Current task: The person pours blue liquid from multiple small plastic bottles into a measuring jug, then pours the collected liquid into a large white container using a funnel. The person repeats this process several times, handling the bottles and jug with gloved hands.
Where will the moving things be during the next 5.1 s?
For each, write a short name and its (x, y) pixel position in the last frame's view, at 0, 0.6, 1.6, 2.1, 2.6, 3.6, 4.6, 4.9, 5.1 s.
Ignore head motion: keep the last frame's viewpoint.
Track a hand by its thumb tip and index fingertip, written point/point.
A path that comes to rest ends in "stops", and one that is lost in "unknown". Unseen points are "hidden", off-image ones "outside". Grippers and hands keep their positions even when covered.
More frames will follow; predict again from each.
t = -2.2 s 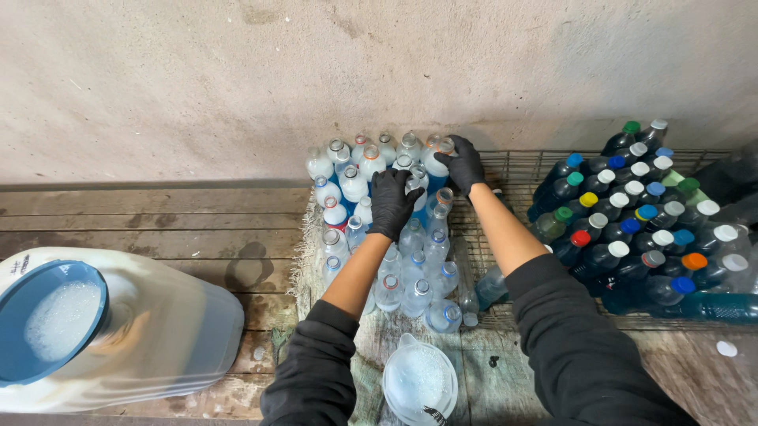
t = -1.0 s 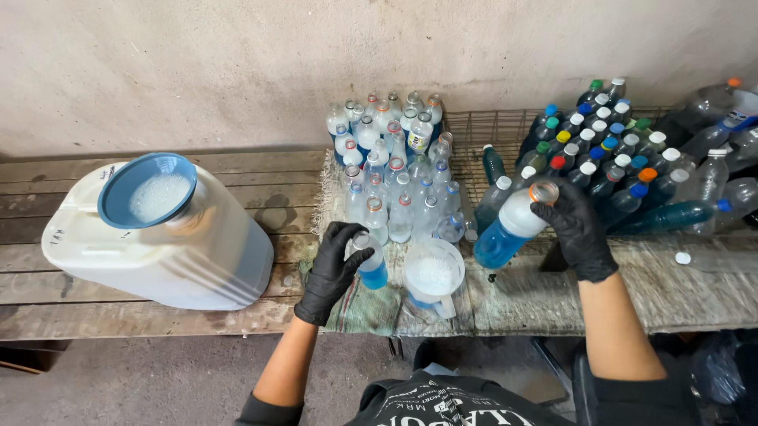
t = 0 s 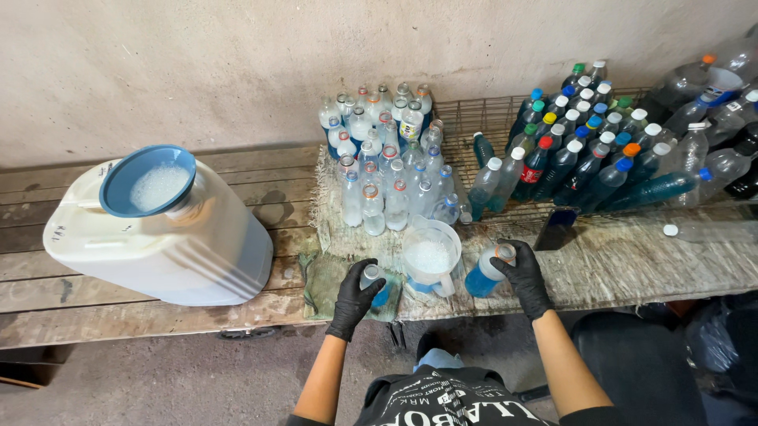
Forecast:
small clear plastic bottle: (374, 288) (374, 283) (363, 271) (357, 262) (355, 260) (356, 252) (358, 241) (360, 234) (359, 229)
clear plastic bottle with orange neck ring: (489, 271) (489, 274) (501, 263) (509, 251) (511, 247) (516, 239) (514, 231) (513, 222) (509, 217)
left hand: (384, 280)/(376, 263) (398, 285)/(370, 264) (391, 272)/(383, 247) (375, 267)/(384, 247) (374, 259)/(382, 246) (373, 247)/(381, 240) (381, 245)/(390, 239) (383, 244)/(394, 236) (381, 239)/(393, 233)
right hand: (494, 262)/(504, 247) (471, 281)/(496, 258) (475, 271)/(483, 238) (491, 259)/(489, 236) (485, 239)/(503, 245) (482, 224)/(499, 231) (507, 227)/(478, 212) (506, 221)/(474, 210) (493, 215)/(468, 212)

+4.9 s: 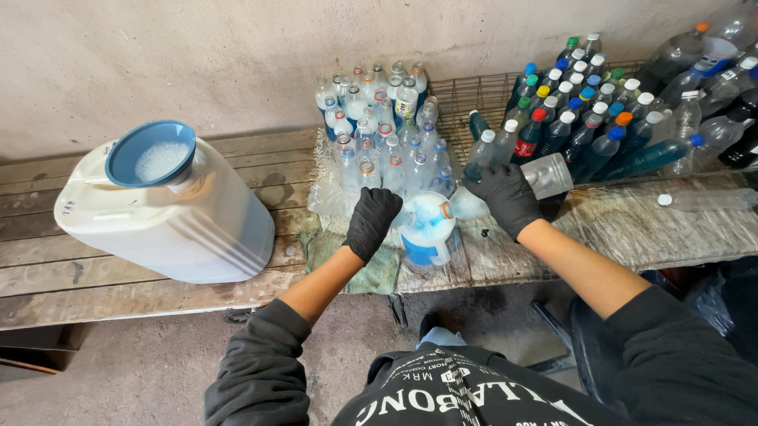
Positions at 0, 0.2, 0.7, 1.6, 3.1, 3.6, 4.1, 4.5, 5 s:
small clear plastic bottle: (358, 208) (356, 203) (357, 217) (369, 182) (402, 85) (404, 104) (403, 107) (411, 107) (411, 107)
clear plastic bottle with orange neck ring: (507, 192) (502, 185) (493, 202) (481, 196) (441, 52) (428, 77) (416, 99) (425, 82) (425, 82)
left hand: (381, 218)/(391, 209) (379, 213)/(390, 206) (374, 218)/(386, 202) (396, 190)/(368, 166) (415, 82)/(397, 61) (414, 103)/(402, 83) (406, 115)/(404, 104) (414, 116)/(412, 108) (419, 160)/(418, 159)
right hand: (500, 191)/(468, 181) (487, 185)/(462, 181) (479, 216)/(473, 181) (469, 210)/(490, 167) (434, 69)/(453, 35) (419, 91)/(436, 67) (426, 102)/(435, 92) (428, 89)/(438, 69) (472, 139)/(472, 126)

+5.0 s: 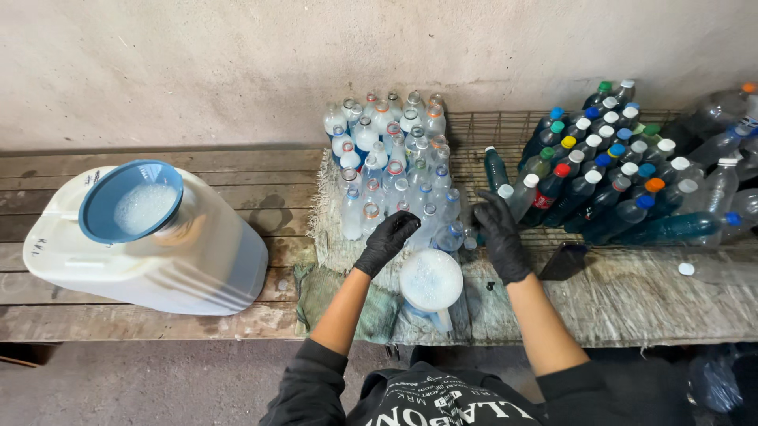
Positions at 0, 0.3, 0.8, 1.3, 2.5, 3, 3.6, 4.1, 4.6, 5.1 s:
translucent plastic measuring jug: (430, 285) (430, 285) (432, 290) (431, 289) (374, 287) (320, 304) (286, 271) (249, 225) (232, 212) (234, 213)
left hand: (418, 224)/(417, 220) (413, 243)/(418, 242) (421, 248)/(419, 246) (419, 246)/(417, 243) (338, 298)/(325, 275) (263, 339)/(245, 302) (138, 323)/(92, 294) (115, 227)/(72, 193) (144, 236)/(99, 176) (152, 247)/(114, 179)
right hand: (479, 210)/(479, 193) (482, 283)/(480, 287) (451, 315)/(452, 318) (432, 321)/(438, 314) (410, 283)/(411, 266) (370, 281)/(376, 276) (335, 247)/(344, 263) (295, 185)/(307, 201) (262, 171)/(282, 180) (259, 174)/(283, 175)

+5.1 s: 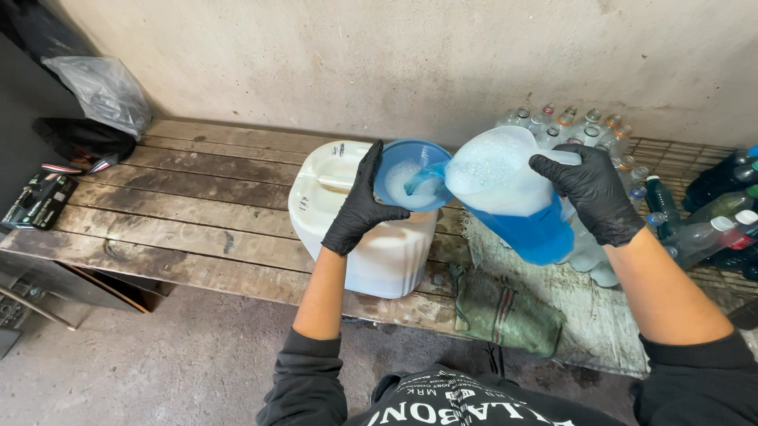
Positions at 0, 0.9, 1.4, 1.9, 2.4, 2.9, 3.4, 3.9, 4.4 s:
translucent plastic measuring jug: (512, 193) (517, 185) (519, 179) (522, 175) (524, 172) (522, 169) stops
right hand: (537, 160)/(551, 165) (525, 150)/(541, 144) (522, 148)/(537, 137) (515, 146)/(535, 134) (514, 146)/(533, 134) (512, 146)/(530, 134) stops

